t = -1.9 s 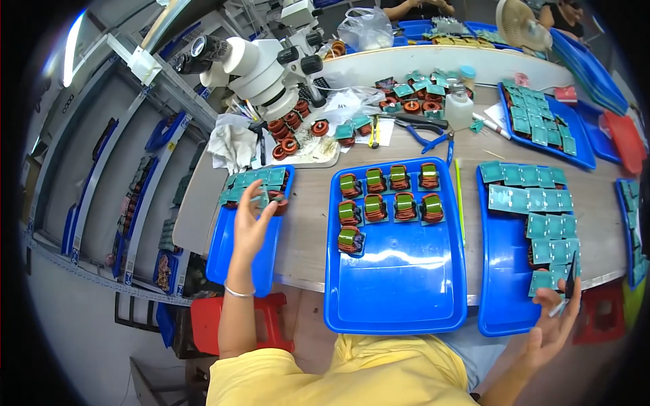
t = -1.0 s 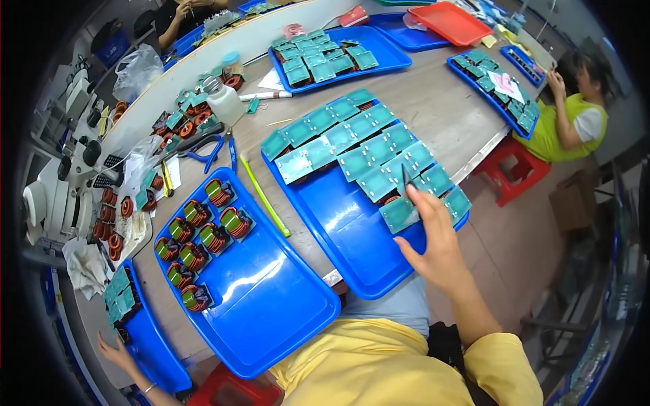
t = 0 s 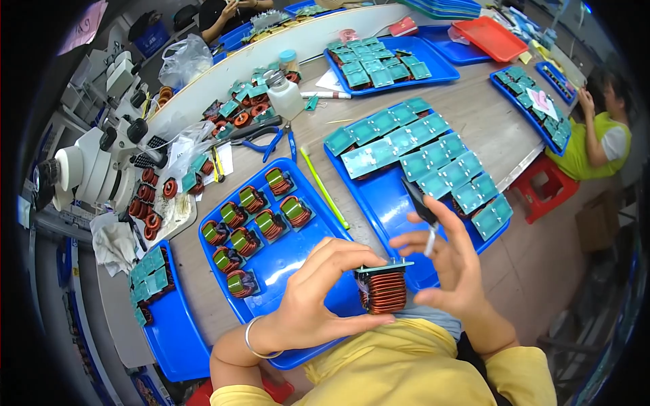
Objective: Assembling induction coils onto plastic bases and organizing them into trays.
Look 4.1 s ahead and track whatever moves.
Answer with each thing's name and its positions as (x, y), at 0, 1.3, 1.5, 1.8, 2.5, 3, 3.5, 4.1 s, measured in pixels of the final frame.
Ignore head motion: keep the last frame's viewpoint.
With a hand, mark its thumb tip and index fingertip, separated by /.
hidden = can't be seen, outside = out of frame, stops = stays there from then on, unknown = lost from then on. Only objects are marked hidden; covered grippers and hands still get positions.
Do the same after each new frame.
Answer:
copper coil on teal base: (383, 287) (368, 297) (371, 300) (375, 302) stops
black pointed tool: (420, 206) (429, 231) (433, 241) (432, 242) (425, 245) (413, 240) (410, 241) (425, 235)
left hand: (385, 321)/(378, 261) (380, 336)/(363, 271) (374, 341)/(369, 268) (372, 338)/(367, 266) (372, 340)/(370, 270) (373, 338)/(366, 270) (373, 338)/(367, 280) (372, 342)/(364, 265)
right hand: (408, 311)/(426, 197) (379, 329)/(433, 224) (383, 326)/(427, 242) (380, 331)/(430, 244) (382, 323)/(425, 246) (381, 324)/(420, 238) (380, 317)/(414, 236) (383, 330)/(431, 235)

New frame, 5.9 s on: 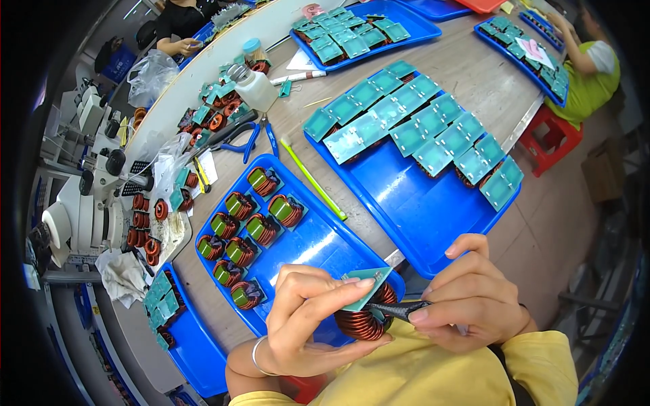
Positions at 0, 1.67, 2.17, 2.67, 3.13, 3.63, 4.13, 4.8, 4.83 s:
copper coil on teal base: (365, 308) (366, 310) (366, 309) (370, 295) (382, 308) (389, 303) (388, 310) stops
black pointed tool: (402, 310) hidden (396, 309) (401, 223) (419, 234) (430, 229) (423, 228) (432, 235) (432, 235)
left hand: (382, 334)/(365, 284) (381, 338)/(365, 286) (384, 336)/(362, 281) (374, 338)/(346, 262) (377, 349)/(357, 272) (384, 348)/(362, 270) (384, 358)/(369, 271) (380, 347)/(372, 279) (380, 347)/(373, 279)

